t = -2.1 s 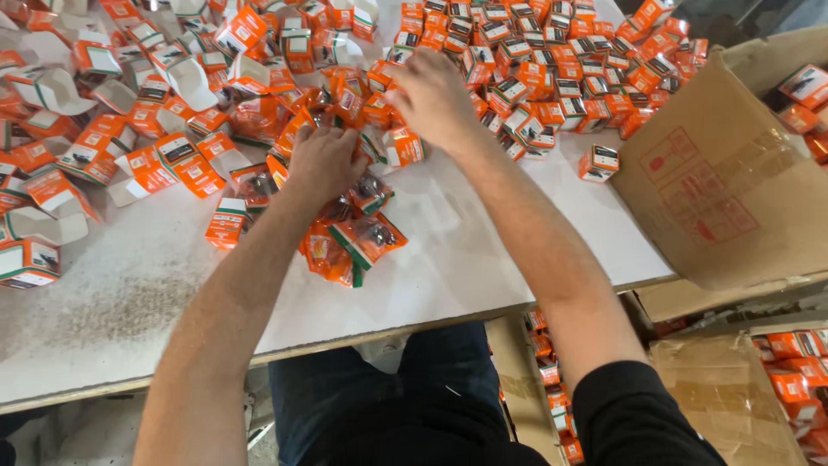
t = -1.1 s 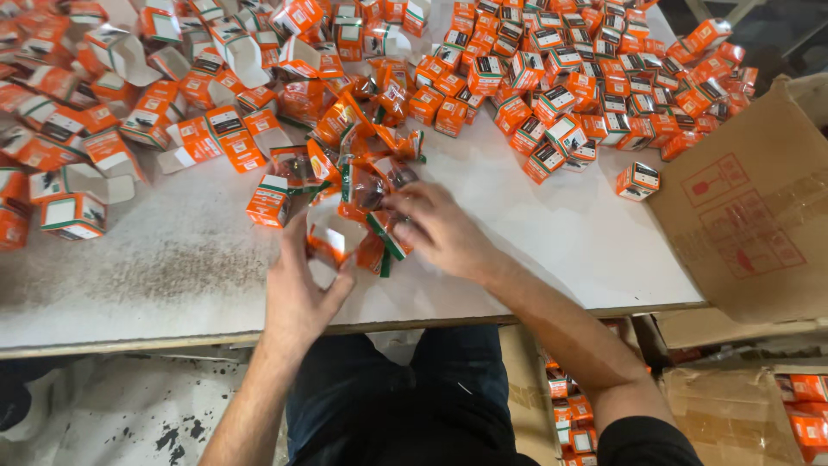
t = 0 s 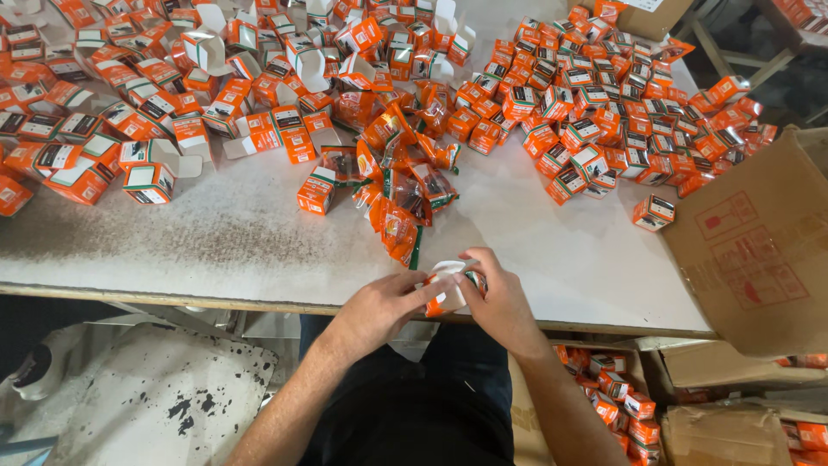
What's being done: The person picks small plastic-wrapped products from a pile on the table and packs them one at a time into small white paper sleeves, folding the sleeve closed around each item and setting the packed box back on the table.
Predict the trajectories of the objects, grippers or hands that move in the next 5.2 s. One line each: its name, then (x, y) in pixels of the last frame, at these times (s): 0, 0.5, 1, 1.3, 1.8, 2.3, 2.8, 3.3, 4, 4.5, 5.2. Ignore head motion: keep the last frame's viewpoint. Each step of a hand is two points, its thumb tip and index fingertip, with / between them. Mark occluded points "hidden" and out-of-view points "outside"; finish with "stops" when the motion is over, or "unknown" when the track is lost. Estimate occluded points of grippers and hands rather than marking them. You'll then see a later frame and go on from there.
small orange carton: (444, 290) (430, 287) (420, 281) (418, 277) (421, 272) (426, 272) (423, 284) (420, 284) (521, 176) stops
small orange carton: (317, 190) (317, 190) (317, 190) (317, 190) (317, 190) (317, 190) (317, 190) (317, 190) (317, 190) (349, 258) (428, 291)
orange plastic-wrapped product: (475, 278) (464, 278) (453, 279) (425, 270) (422, 273) (429, 268) hidden hidden hidden hidden hidden
orange plastic-wrapped product: (399, 233) (399, 233) (399, 233) (399, 233) (399, 233) (399, 233) (399, 233) (399, 233) (399, 233) (441, 283) (461, 282)
left hand: (419, 309)/(440, 286) (433, 317)/(417, 303) (420, 307)/(416, 261) (420, 306)/(418, 262) (418, 302)/(413, 282) (418, 299)/(422, 278) (421, 302)/(407, 271) (420, 304)/(405, 263) (332, 223)/(315, 193) (358, 287)/(339, 249) (400, 312)/(413, 292)
right hand: (457, 274)/(466, 249) (443, 273)/(448, 260) (453, 298)/(470, 273) (419, 289)/(429, 268) (426, 295)/(425, 270) (428, 295)/(441, 260) (430, 294)/(431, 265) (430, 294)/(423, 280) (431, 239)/(439, 203) (423, 290)/(430, 280) (442, 282)/(445, 258)

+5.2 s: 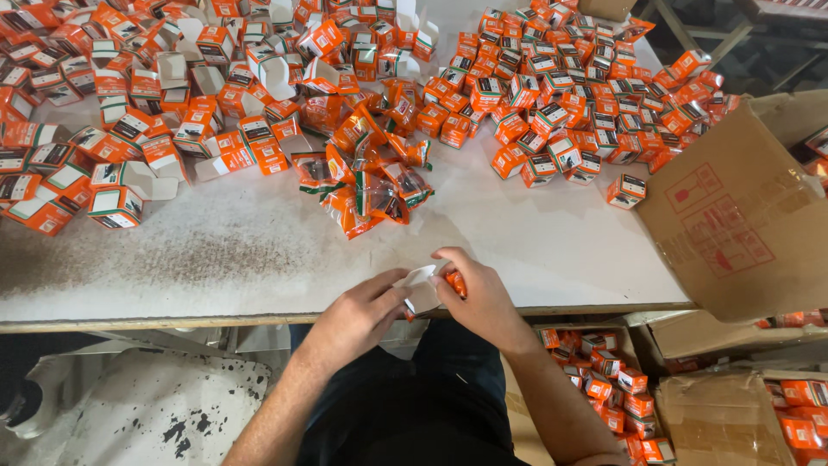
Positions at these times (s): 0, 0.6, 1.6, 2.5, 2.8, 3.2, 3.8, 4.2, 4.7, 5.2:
small orange carton: (420, 291) (407, 270) (411, 271) (416, 273) (419, 280) (420, 280) (450, 233) (497, 167) stops
small orange carton: (263, 145) (263, 145) (263, 145) (263, 145) (263, 145) (263, 145) (263, 145) (253, 134) (353, 255) (410, 273)
orange plastic-wrapped product: (454, 281) (448, 278) (413, 273) (414, 274) hidden hidden hidden hidden hidden hidden
orange plastic-wrapped product: (408, 184) (408, 184) (408, 184) (408, 184) (408, 184) (408, 184) (408, 184) (398, 175) (456, 256) (443, 268)
left hand: (394, 315)/(406, 293) (410, 297)/(406, 259) (412, 299)/(401, 265) (413, 298)/(406, 279) (413, 299)/(394, 270) (418, 302)/(397, 273) (402, 294)/(407, 265) (299, 134)/(280, 106) (361, 257)/(346, 217) (395, 298)/(393, 285)
right hand: (435, 280)/(436, 254) (437, 291)/(447, 255) (414, 292)/(412, 266) (423, 278)/(425, 257) (426, 294)/(418, 270) (424, 293)/(417, 273) (460, 254)/(453, 226) (392, 204)/(386, 172) (455, 257)/(447, 242) (431, 267)/(429, 254)

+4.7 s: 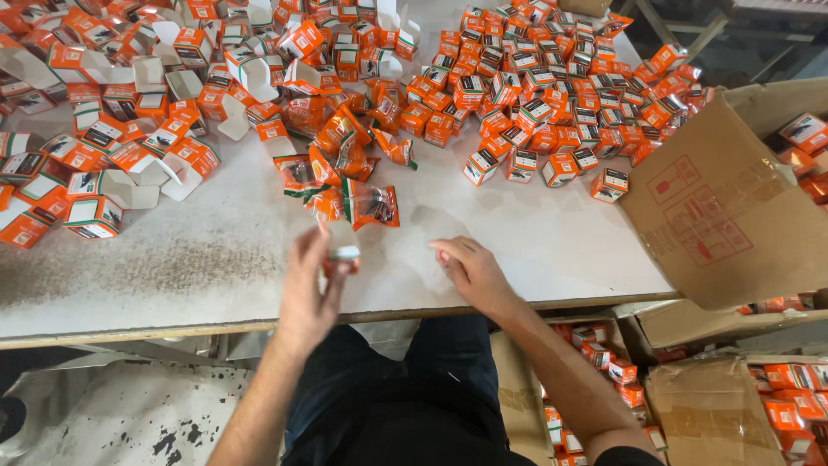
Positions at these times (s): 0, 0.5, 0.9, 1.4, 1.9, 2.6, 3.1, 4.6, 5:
small orange carton: (339, 259) (398, 275) (396, 263) (398, 268) (400, 271) (408, 262) (410, 276) stops
orange plastic-wrapped product: (444, 256) (431, 268) (420, 278) (401, 280) (404, 271) (406, 263) hidden hidden hidden
left hand: (347, 261)/(330, 221) (384, 301)/(380, 288) (396, 291)/(386, 258) (399, 296)/(393, 257) (397, 303)/(391, 272) (395, 293)/(399, 268) (403, 300)/(396, 286) stops
right hand: (443, 257)/(435, 242) (419, 268)/(416, 255) (417, 286)/(422, 247) (416, 290)/(402, 266) (409, 295)/(406, 270) (417, 284)/(421, 250) (416, 280)/(426, 252) (425, 294)/(417, 275) (426, 293)/(416, 279)

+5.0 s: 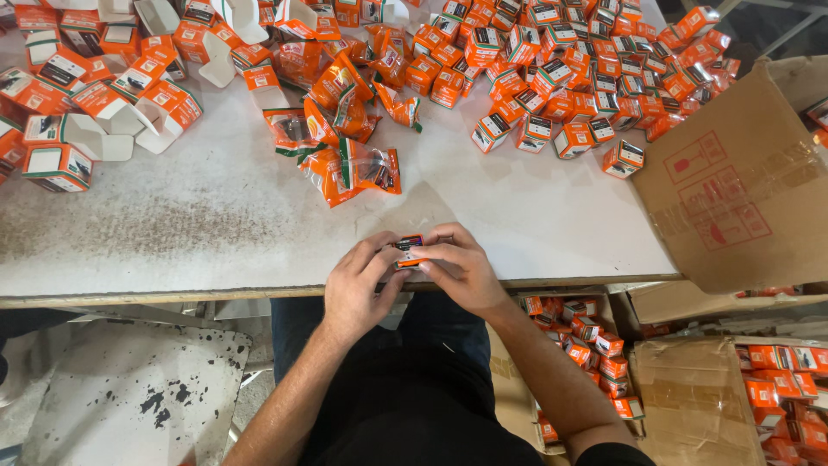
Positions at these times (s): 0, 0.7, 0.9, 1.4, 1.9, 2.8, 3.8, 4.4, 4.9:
small orange carton: (410, 252) (420, 227) (474, 129) stops
small orange carton: (264, 84) (264, 84) (264, 84) (252, 55) (337, 230) (393, 246) (391, 241) stops
orange plastic-wrapped product: (373, 168) (373, 168) (373, 168) (415, 224) (431, 243) hidden (409, 234) (400, 241) (402, 237)
left hand: (406, 274)/(397, 252) (394, 274)/(395, 249) (364, 240)/(362, 208) (270, 80)/(287, 56) (346, 245)/(327, 202) (397, 276)/(370, 248) (400, 270)/(386, 223) (399, 271)/(377, 233) (389, 269)/(396, 241)
right hand: (425, 265)/(415, 250) (431, 238)/(427, 217) (417, 184)/(426, 139) (404, 241)/(415, 219) (428, 238)/(424, 229) (409, 233)/(414, 228) (415, 273)/(396, 246) (406, 251)/(403, 235) (403, 263)/(410, 225)

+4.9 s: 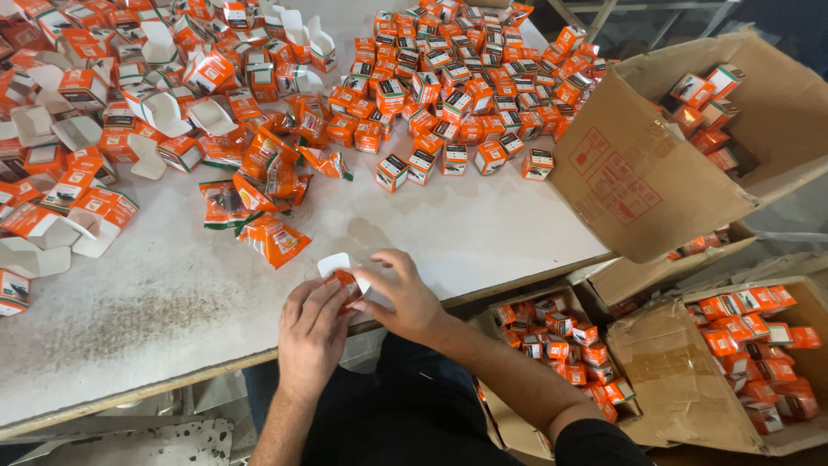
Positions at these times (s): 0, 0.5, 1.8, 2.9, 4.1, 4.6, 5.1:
small orange carton: (340, 281) (346, 283) (365, 254) (425, 185) stops
small orange carton: (105, 212) (105, 212) (105, 212) (170, 234) (342, 296) (341, 302) (338, 294)
orange plastic-wrapped product: (273, 239) (273, 239) (273, 239) (297, 269) (384, 294) (387, 287) (390, 280)
left hand: (346, 315)/(344, 287) (351, 316)/(340, 285) (349, 326)/(342, 297) (185, 225)/(147, 240) (331, 327)/(337, 308) (312, 332)/(326, 305) (342, 324)/(321, 305)
right hand: (357, 306)/(354, 268) (366, 303)/(353, 277) (377, 273)/(372, 262) (292, 292)/(295, 250) (362, 287)/(359, 280) (355, 276)/(363, 279) (354, 278)/(368, 284)

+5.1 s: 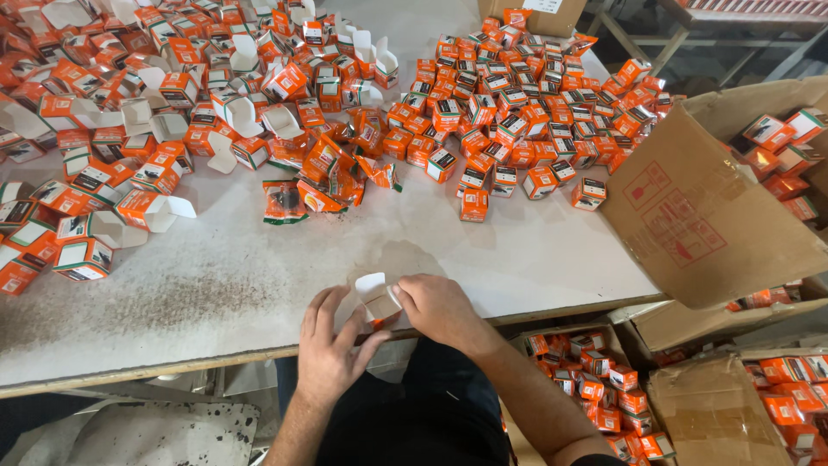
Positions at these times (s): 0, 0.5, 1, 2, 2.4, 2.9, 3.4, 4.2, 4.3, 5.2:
small orange carton: (378, 302) (387, 291) (387, 294) (396, 293) (395, 297) (396, 303) (398, 283) (441, 180) stops
small orange carton: (250, 151) (250, 151) (250, 151) (250, 151) (250, 151) (250, 151) (250, 151) (228, 141) (229, 142) (397, 288)
orange plastic-wrapped product: (431, 294) (434, 288) (385, 300) (395, 297) (394, 298) hidden hidden hidden hidden hidden
orange plastic-wrapped product: (320, 198) (320, 198) (320, 198) (320, 198) (320, 198) (320, 198) (320, 198) (380, 237) (386, 251) (427, 301)
left hand: (378, 332)/(361, 311) (389, 316)/(374, 272) (393, 321)/(379, 279) (394, 320)/(388, 296) (391, 325)/(384, 302) (396, 321)/(374, 296) (380, 317)/(384, 295) (273, 149)/(267, 111) (280, 156)/(261, 117) (382, 314)/(376, 279)
right hand: (395, 289)/(407, 296) (422, 309)/(441, 265) (396, 306)/(391, 290) (411, 304)/(410, 275) (406, 300)/(413, 270) (402, 311)/(392, 296) (421, 309)/(401, 293) (355, 257)/(366, 243) (372, 267)/(376, 242) (422, 283)/(417, 263)

